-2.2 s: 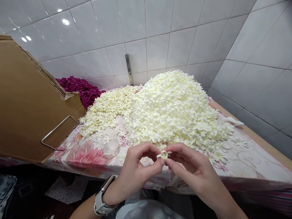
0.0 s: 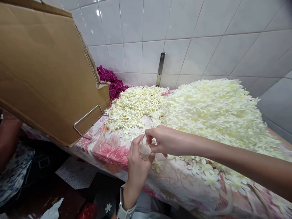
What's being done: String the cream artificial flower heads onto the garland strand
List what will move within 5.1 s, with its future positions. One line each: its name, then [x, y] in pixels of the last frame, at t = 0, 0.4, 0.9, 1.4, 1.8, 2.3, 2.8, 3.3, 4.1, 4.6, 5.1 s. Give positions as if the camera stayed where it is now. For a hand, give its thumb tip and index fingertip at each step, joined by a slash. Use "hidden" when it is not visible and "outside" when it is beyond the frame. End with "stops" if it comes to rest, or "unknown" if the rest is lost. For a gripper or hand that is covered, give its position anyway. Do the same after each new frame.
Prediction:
small clear plastic cup: [146, 149] [145, 148] [143, 145] [142, 144] [144, 148] stops
cream artificial flower head: [145, 146] [144, 142] [143, 137] [142, 133] [201, 132] [233, 158] [251, 162] [266, 156] [257, 118] [241, 91] [186, 64]
left hand: [152, 150]/[144, 137] [152, 150]/[143, 136] [151, 150]/[141, 135] [154, 148]/[134, 131] [183, 168]/[178, 157] [233, 159]/[219, 151] [238, 169]/[225, 144] [230, 163]/[227, 157] [269, 120]/[260, 119] [251, 93]/[237, 95] [191, 71]/[182, 72]
right hand: [152, 148]/[150, 147] [154, 148]/[152, 151] [152, 144]/[143, 145] [148, 137]/[139, 132] [199, 134]/[198, 134] [243, 168]/[239, 155] [269, 171]/[255, 160] [270, 159]/[263, 172] [258, 120]/[246, 108] [259, 88]/[242, 94] [257, 90]/[248, 97]

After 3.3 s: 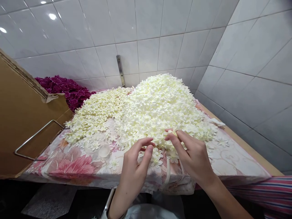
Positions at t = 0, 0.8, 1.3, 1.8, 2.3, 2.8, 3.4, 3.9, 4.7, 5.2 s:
cream artificial flower head: [171, 134] [154, 108] [145, 90] [80, 80] hidden hidden hidden hidden hidden hidden
left hand: [150, 146]/[154, 142] [157, 109]/[158, 109] [150, 91]/[148, 93] [84, 85]/[84, 86] [95, 126]/[98, 127] [104, 112]/[105, 114] [151, 87]/[151, 92] [158, 89]/[156, 95] [155, 85]/[149, 92] [152, 84]/[149, 93]
right hand: [171, 135]/[171, 146] [156, 110]/[147, 103] [149, 87]/[147, 92] [153, 88]/[159, 92] [159, 84]/[164, 89] [160, 82]/[164, 87] [152, 87]/[153, 87] [152, 93]/[156, 91] [149, 86]/[151, 91] [155, 81]/[156, 79]

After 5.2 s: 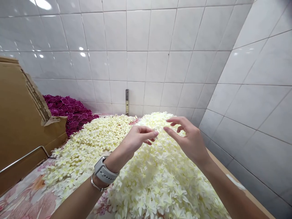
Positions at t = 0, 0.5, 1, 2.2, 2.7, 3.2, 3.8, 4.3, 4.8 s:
cream artificial flower head: [157, 130] [158, 132] [155, 131] [159, 133] [161, 133] [164, 131] [162, 131] stops
left hand: [163, 133]/[158, 139] [163, 134]/[160, 139] [160, 130]/[157, 136] [162, 132]/[163, 139] [163, 134]/[164, 137] [160, 125]/[163, 133] [165, 135]/[162, 132] [158, 127]/[158, 131] [165, 134]/[163, 135]
right hand: [165, 128]/[166, 125] [165, 129]/[164, 128] [166, 127]/[165, 128] [160, 133]/[160, 137] [162, 134]/[166, 137] [164, 132]/[166, 132] [160, 133]/[155, 134] [163, 129]/[159, 133] [161, 135]/[157, 137]

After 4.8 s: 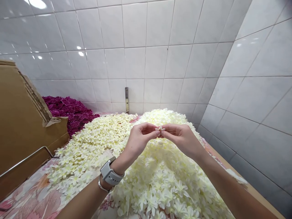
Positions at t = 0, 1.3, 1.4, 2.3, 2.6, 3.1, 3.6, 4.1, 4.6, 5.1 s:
cream artificial flower head: [160, 129] [160, 128] [161, 128] [158, 126] [157, 127] [162, 128] [161, 129] [154, 126] stops
left hand: [164, 131]/[162, 131] [162, 131]/[161, 129] [164, 132]/[162, 129] [157, 129]/[157, 127] [158, 129]/[156, 127] [166, 132]/[163, 132] [162, 130]/[160, 131] [154, 125]/[152, 126] [156, 126]/[154, 127] [157, 127]/[155, 128]
right hand: [160, 131]/[156, 134] [160, 130]/[157, 134] [160, 130]/[159, 136] [164, 127]/[171, 128] [165, 124]/[168, 123] [163, 129]/[162, 137] [163, 129]/[161, 133] [165, 125]/[168, 128] [166, 123]/[170, 127] [170, 124]/[171, 125]

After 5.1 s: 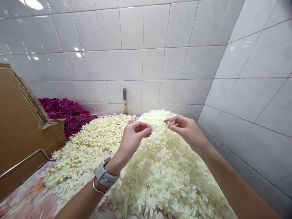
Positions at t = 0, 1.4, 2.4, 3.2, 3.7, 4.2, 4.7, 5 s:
left hand: [154, 128]/[152, 129] [155, 130]/[154, 131] [159, 133]/[161, 137] [154, 132]/[153, 139] [145, 131]/[144, 134] [155, 131]/[156, 127] [152, 129]/[157, 129] [152, 129]/[153, 129]
right hand: [167, 126]/[168, 126] [164, 129]/[162, 130] [158, 134]/[155, 134] [161, 129]/[160, 129] [166, 126]/[165, 120] [164, 127]/[164, 123] [163, 127]/[165, 130] [164, 125]/[162, 126]

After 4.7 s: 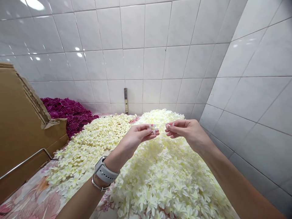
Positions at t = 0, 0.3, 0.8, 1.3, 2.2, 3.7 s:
left hand: [154, 129]/[159, 129] [154, 129]/[155, 129] [157, 130]/[156, 130] [161, 132]/[158, 134] [158, 133]/[156, 130] [105, 138]/[104, 137]
right hand: [164, 127]/[167, 130] [166, 125]/[164, 125] [168, 125]/[167, 126] [166, 128]/[162, 124] [159, 132]/[163, 130] unknown

